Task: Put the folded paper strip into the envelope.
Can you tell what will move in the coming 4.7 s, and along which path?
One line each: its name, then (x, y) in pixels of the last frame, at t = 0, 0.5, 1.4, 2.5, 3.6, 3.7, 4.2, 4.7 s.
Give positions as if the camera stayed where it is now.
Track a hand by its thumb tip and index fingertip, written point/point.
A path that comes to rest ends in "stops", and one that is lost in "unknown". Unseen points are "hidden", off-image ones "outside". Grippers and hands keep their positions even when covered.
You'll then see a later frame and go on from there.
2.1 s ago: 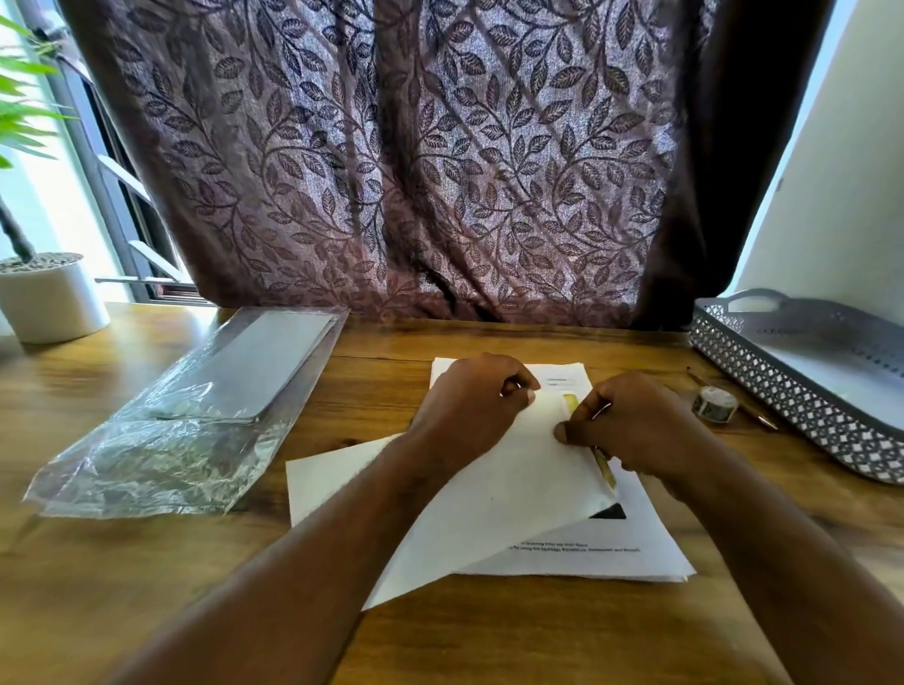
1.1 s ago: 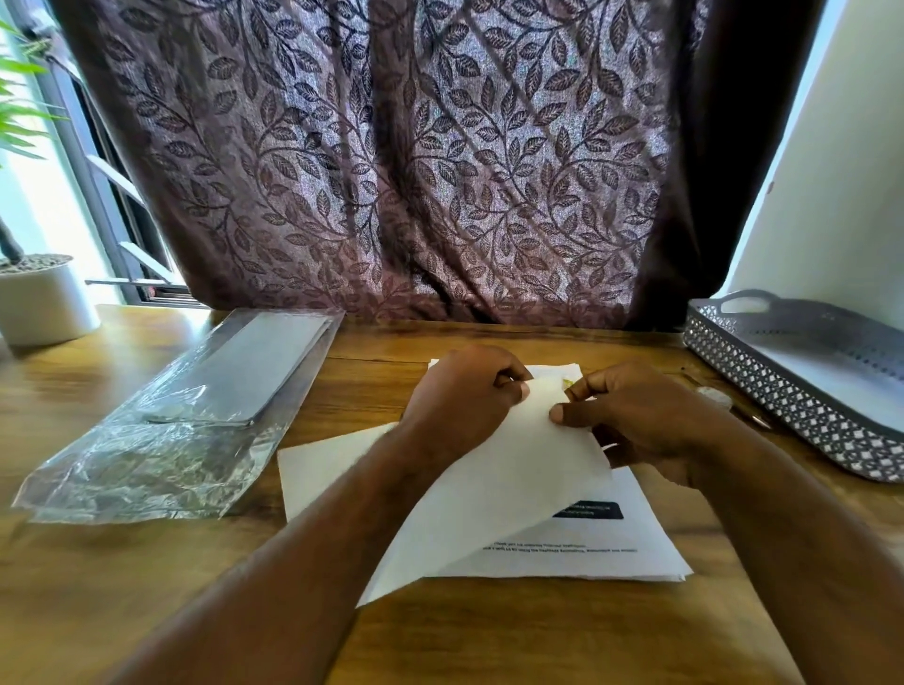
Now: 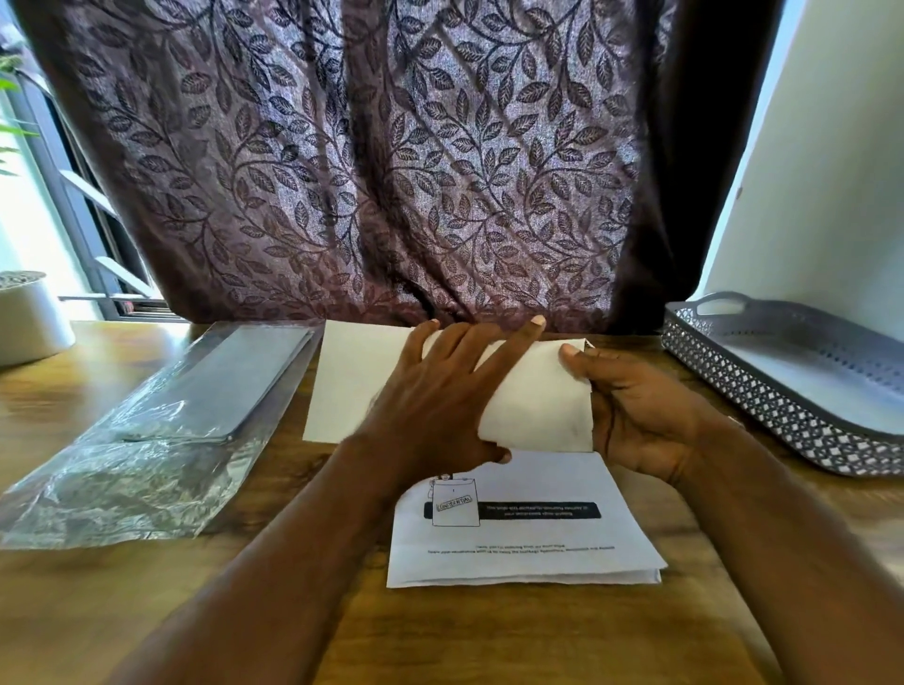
white envelope: (452, 388) (406, 384) (392, 383) (376, 378) (439, 396) (440, 396) (457, 405) (463, 410)
folded white paper strip: hidden (523, 424) (547, 360) (561, 336) hidden hidden hidden hidden
left hand: (511, 458)/(523, 324) (465, 423)/(471, 308) (460, 432)/(440, 306) (452, 417)/(419, 300) (490, 432)/(494, 323) (490, 437)/(500, 329) (511, 448)/(524, 339) (525, 470)/(536, 348)
right hand: (564, 349)/(534, 356) (601, 354)/(584, 369) (615, 359)/(621, 350) (637, 329)/(642, 313) (576, 370)/(539, 376) (570, 376)/(531, 387) (581, 379)/(583, 347) (592, 377)/(586, 374)

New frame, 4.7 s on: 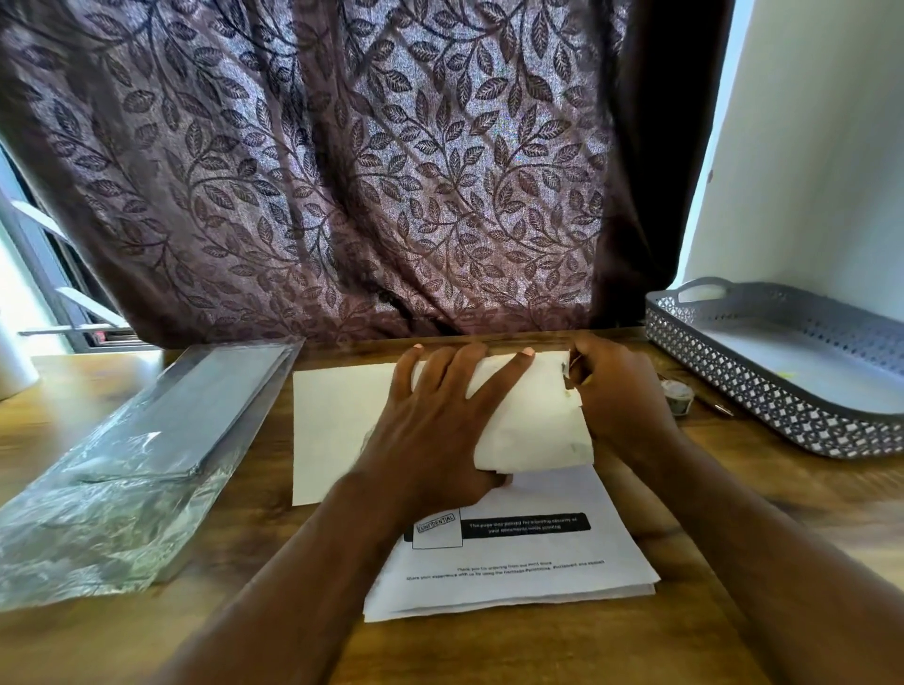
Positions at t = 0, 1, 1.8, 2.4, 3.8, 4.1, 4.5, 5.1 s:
white envelope: (441, 422) (444, 423) (440, 413) (412, 423) (351, 451) (353, 449) (466, 325) (508, 332)
left hand: (510, 480)/(512, 352) (515, 495)/(494, 343) (508, 404)/(465, 314) (485, 392)/(435, 306) (458, 345)/(475, 327) (456, 335)/(467, 311) (466, 385)/(476, 313) (466, 337)/(467, 303)
right hand: (574, 377)/(566, 375) (563, 374)/(547, 316) (558, 402)/(522, 366) (533, 367)/(498, 366) (471, 434)/(456, 432) (479, 408)/(459, 422) (577, 332)/(557, 328) (582, 316)/(550, 313)

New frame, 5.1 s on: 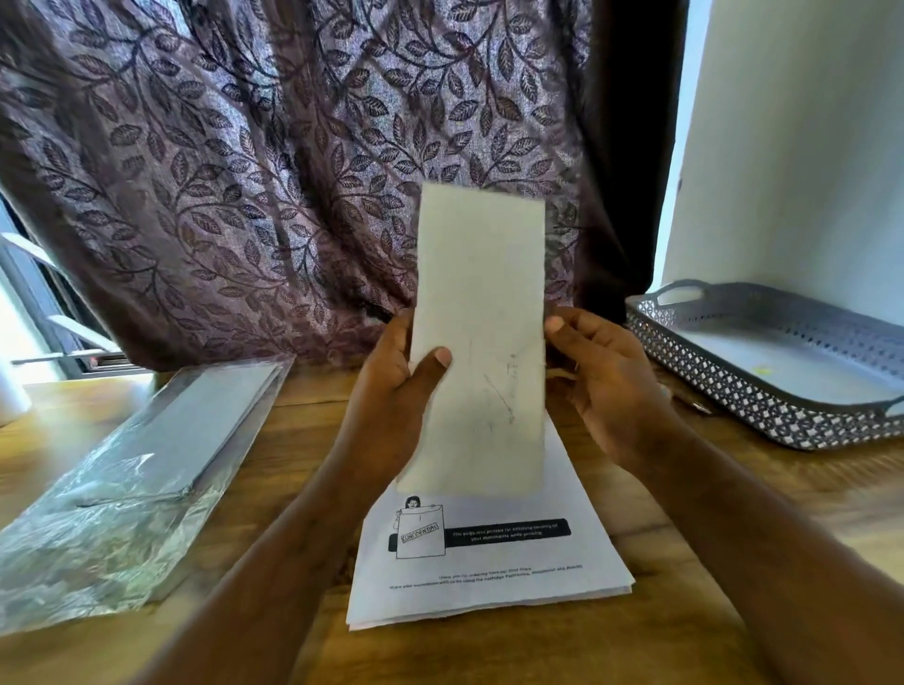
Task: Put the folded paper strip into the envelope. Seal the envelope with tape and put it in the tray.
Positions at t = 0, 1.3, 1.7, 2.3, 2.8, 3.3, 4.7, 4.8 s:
white envelope: (479, 343) (488, 482) stops
small tape roll: hidden hidden (643, 398) (501, 382) (490, 389) (490, 393) (529, 392) (567, 381)
left hand: (444, 349)/(444, 316) (478, 424)/(469, 393) (489, 425)/(489, 404) (482, 391)/(477, 372) (473, 385)/(475, 366) (466, 387)/(463, 385) (454, 379)/(458, 381) (460, 386)/(462, 387)
right hand: (554, 324)/(525, 323) (599, 385)/(593, 390) (650, 396)/(642, 392) (509, 390)/(505, 387) (496, 399)/(495, 395) (497, 404)/(499, 397) (541, 411)/(543, 392) (569, 396)/(577, 377)

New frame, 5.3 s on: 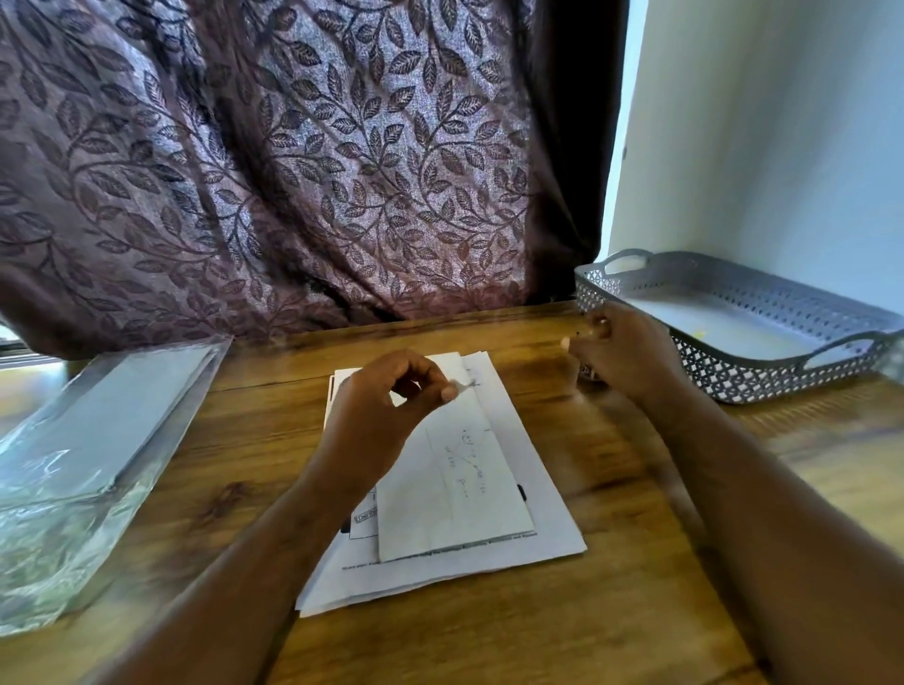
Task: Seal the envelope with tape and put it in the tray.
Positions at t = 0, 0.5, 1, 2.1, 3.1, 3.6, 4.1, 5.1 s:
white envelope: (444, 452) (444, 452) (444, 452) (487, 508) (505, 515) stops
small stamp-like tape piece: (455, 387) (472, 416) (486, 362) (484, 370) (463, 391) stops
left hand: (457, 385)/(444, 385) (463, 413)/(454, 402) (403, 392)/(374, 371) (406, 429)/(395, 392) (463, 434)/(442, 391) (455, 415)/(454, 374) (461, 424)/(453, 388) (463, 425)/(447, 390)
right hand: (562, 343)/(583, 330) (479, 410)/(481, 425) (494, 365)/(483, 379) (489, 372)/(483, 385) (466, 381)/(482, 390) (464, 385)/(481, 395) (466, 384)/(482, 380) (478, 377)/(488, 376)

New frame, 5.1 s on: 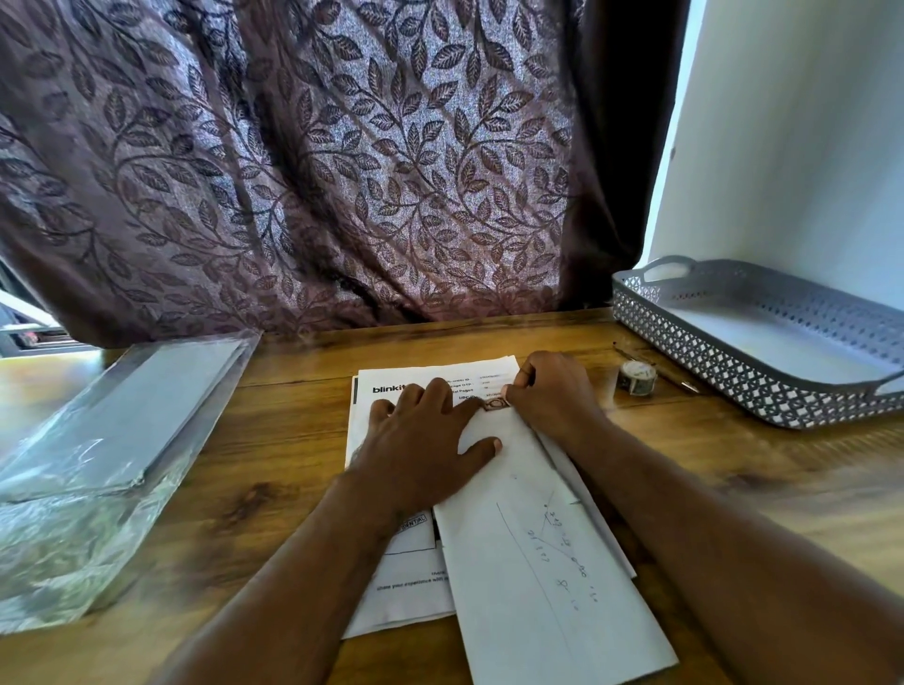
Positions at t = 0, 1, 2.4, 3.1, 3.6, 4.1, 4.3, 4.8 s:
white envelope: (534, 531) (516, 530) (498, 417) (455, 352) (780, 302) (782, 323) (753, 325) (733, 342)
small stamp-like tape piece: (494, 403) (494, 401) (475, 287) (382, 273) (724, 236) (762, 273) (718, 281) (705, 300)
left hand: (494, 436)/(477, 398) (476, 428)/(471, 391) (440, 393)/(451, 381) (431, 369)/(439, 360) (749, 513)/(732, 491) outside outside/(890, 535) outside/(853, 517)
right hand: (509, 385)/(520, 384) (530, 386)/(519, 383) (507, 362)/(506, 368) (534, 359)/(533, 361) (888, 331)/(866, 322) (861, 332)/(847, 317) (833, 337)/(827, 339) (817, 345)/(809, 340)

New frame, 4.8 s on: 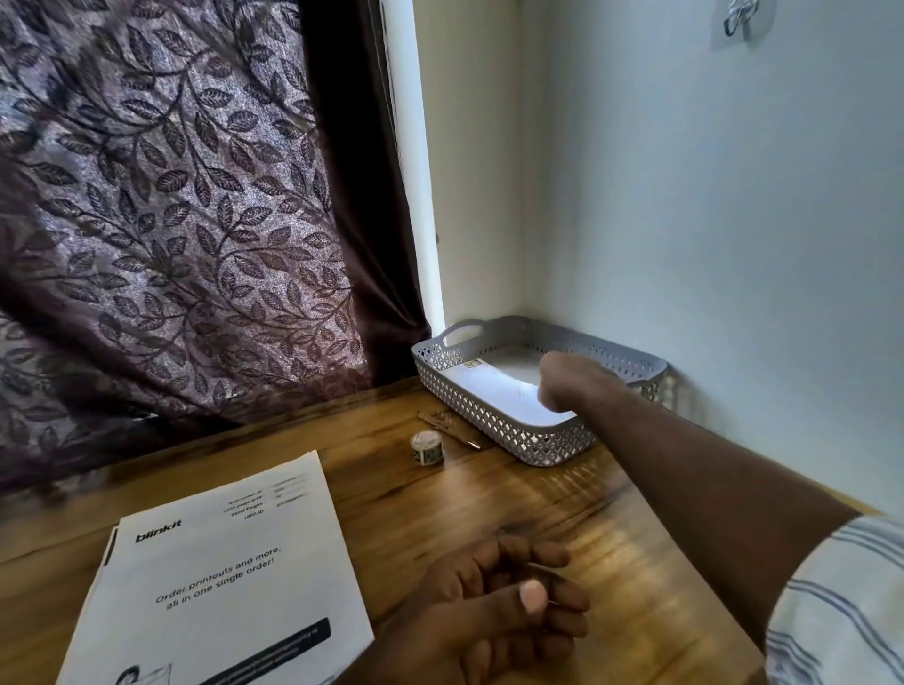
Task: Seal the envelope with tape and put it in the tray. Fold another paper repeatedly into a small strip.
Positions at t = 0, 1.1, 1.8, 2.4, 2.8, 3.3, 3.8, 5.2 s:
printed blinkit paper sheet: (216, 605) (216, 605) (241, 612) (242, 597) (231, 595) (218, 618) (237, 612) (242, 647)
left hand: (561, 594)/(552, 552) (147, 611)/(210, 595) (159, 585)/(132, 525) (106, 547)/(58, 501) (71, 548)/(87, 517) (66, 551)/(81, 536) (61, 572)/(82, 560) (130, 552)/(135, 549)
right hand: (558, 386)/(556, 381) (327, 494)/(331, 498) (295, 481)/(313, 468) (314, 453)/(316, 453) (311, 442)/(306, 444) (299, 470)/(286, 455) (317, 464)/(291, 467) (175, 531)/(185, 535)

